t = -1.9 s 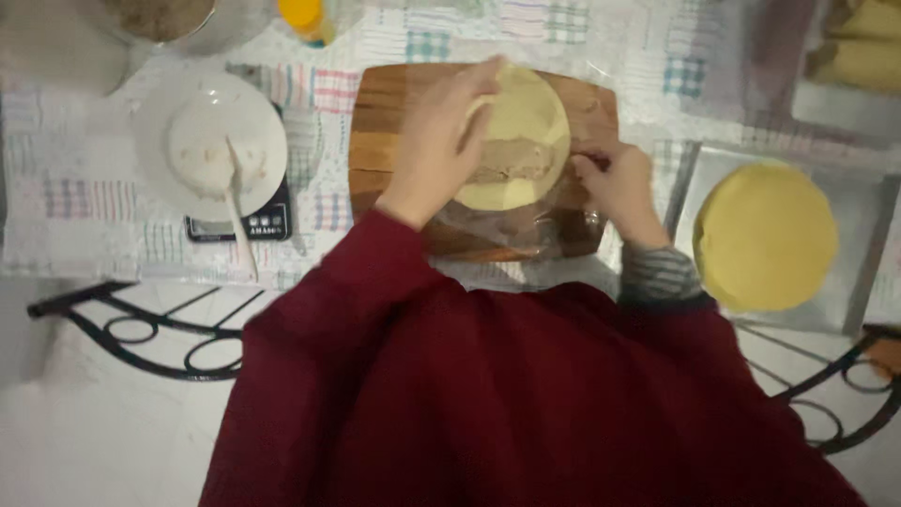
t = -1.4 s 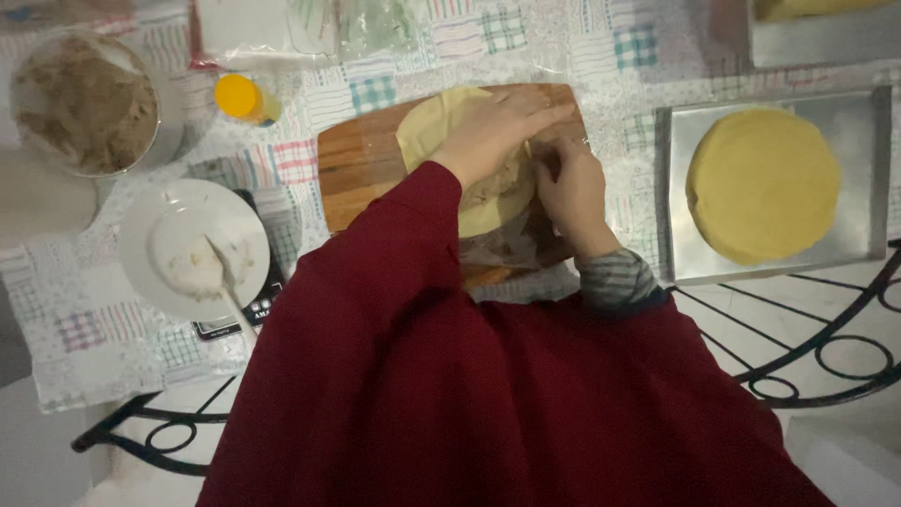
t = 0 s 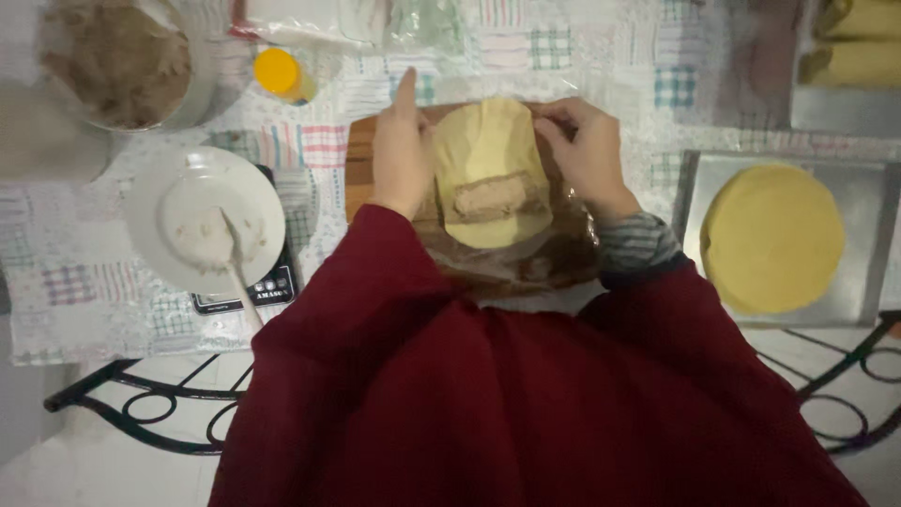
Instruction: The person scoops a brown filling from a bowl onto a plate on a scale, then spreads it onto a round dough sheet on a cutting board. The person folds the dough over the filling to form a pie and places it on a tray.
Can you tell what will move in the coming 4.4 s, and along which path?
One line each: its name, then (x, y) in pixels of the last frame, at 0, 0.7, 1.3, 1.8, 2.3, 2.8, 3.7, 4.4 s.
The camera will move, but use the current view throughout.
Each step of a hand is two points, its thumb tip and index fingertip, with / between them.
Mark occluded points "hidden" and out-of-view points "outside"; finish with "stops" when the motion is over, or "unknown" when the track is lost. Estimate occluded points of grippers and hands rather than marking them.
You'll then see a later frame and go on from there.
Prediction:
yellow dough sheet with brown filling: (491, 172) (490, 177) (487, 183) (486, 186) (484, 193) (487, 183) (488, 165) (498, 175)
left hand: (423, 126)/(409, 64) (449, 137)/(422, 51) (441, 137)/(411, 53) (465, 143)/(450, 63) (464, 155)/(472, 83) (449, 130)/(427, 61) (411, 186)/(388, 140) (442, 241)/(428, 192)
right hand: (540, 121)/(543, 108) (521, 124)/(512, 115) (523, 128)/(516, 117) (504, 129)/(509, 113) (516, 148)/(517, 142) (512, 120)/(517, 109) (571, 164)/(568, 147) (560, 233)/(559, 211)

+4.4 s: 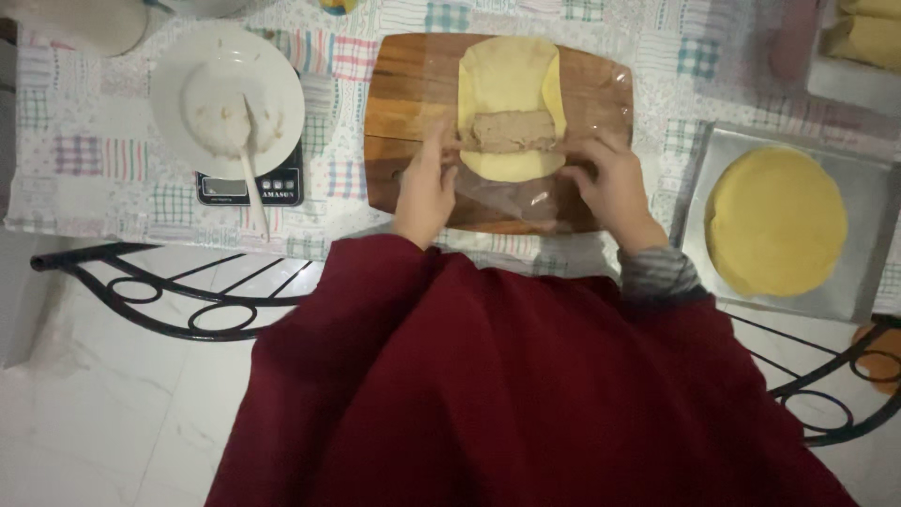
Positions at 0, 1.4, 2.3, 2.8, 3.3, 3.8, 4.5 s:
yellow dough sheet with brown filling: (511, 113) (521, 96) (525, 80) (519, 77) (522, 76) (515, 89) (517, 91)
clear plastic wrapping sheet: (527, 141) (527, 141) (527, 141) (537, 122) stops
left hand: (451, 172)/(445, 114) (511, 113)/(529, 56) (506, 82)/(522, 33) (461, 156)/(446, 84) (490, 104)/(481, 43) (463, 79)/(443, 16) (465, 79)/(444, 11)
right hand: (564, 171)/(567, 146) (568, 114)/(572, 106) (524, 107)/(513, 83) (533, 102)/(518, 78) (536, 103)/(519, 78) (525, 119)/(517, 77) (517, 122)/(506, 74)

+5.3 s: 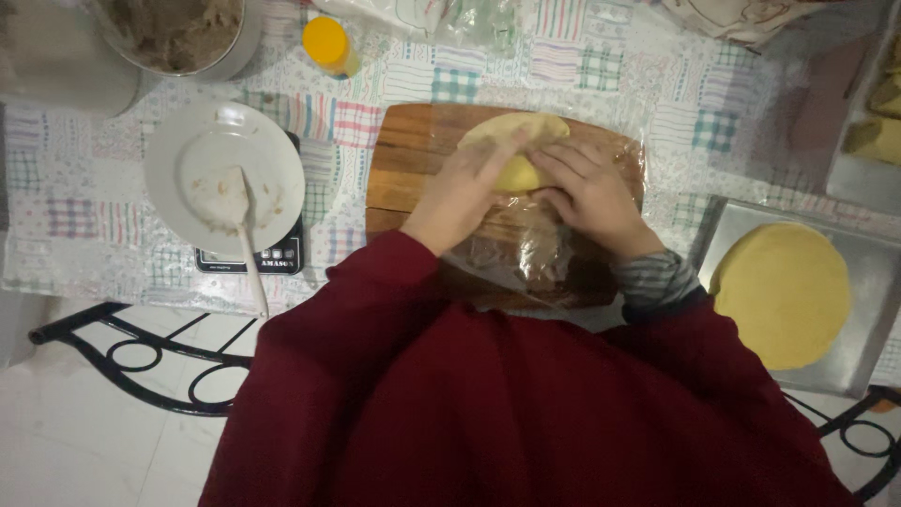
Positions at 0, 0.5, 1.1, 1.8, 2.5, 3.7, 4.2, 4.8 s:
yellow dough sheet with brown filling: (515, 158) (524, 156) (519, 158) (525, 158) (528, 143) (522, 135) (521, 132) (514, 127)
left hand: (503, 194)/(525, 127) (476, 157)/(452, 95) (459, 147)/(432, 83) (495, 196)/(499, 113) (486, 149)/(480, 77) (497, 157)/(493, 78) (496, 165)/(492, 75) (495, 146)/(483, 60)
right hand: (535, 199)/(532, 150) (587, 130)/(591, 122) (574, 128)/(584, 125) (555, 191)/(550, 150) (574, 158)/(565, 130) (584, 142)/(592, 132) (560, 153)/(569, 117) (539, 145)/(525, 104)

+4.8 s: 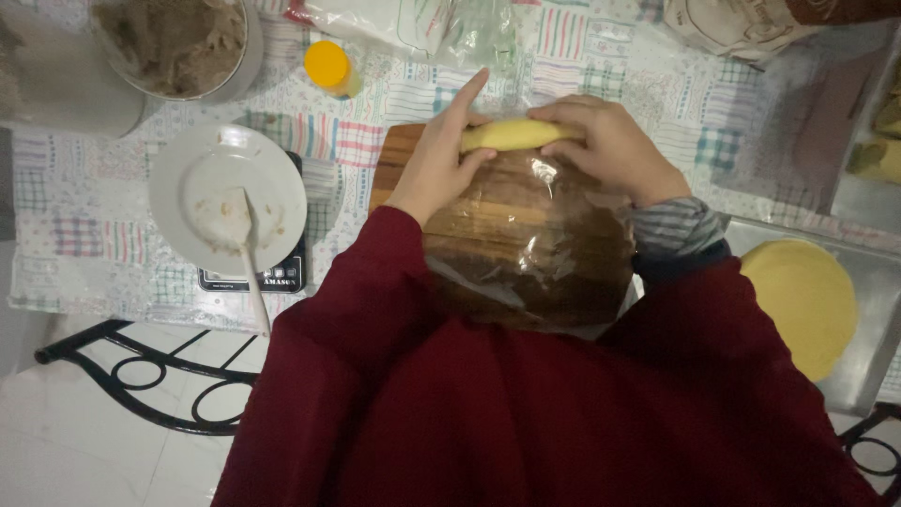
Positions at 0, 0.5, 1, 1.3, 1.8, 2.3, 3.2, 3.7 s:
yellow dough sheet with brown filling: (517, 135) (531, 128) (524, 226) (516, 239) (509, 259) stops
clear plastic wrapping sheet: (528, 225) (528, 225) (528, 225) (528, 225) (531, 242) (536, 242) (538, 238) (545, 220)
left hand: (497, 155)/(485, 68) (492, 145)/(491, 55) (482, 232)/(509, 172) (499, 264)/(515, 195) (444, 316)/(450, 264) (484, 339)/(537, 321) (430, 294)/(480, 271) (476, 194)/(473, 135)
right hand: (541, 154)/(527, 113) (551, 149)/(541, 100) (535, 250)/(531, 214) (524, 265)/(529, 226) (502, 350)/(519, 311) (504, 323)/(512, 317) (601, 315)/(587, 313) (535, 240)/(539, 228)

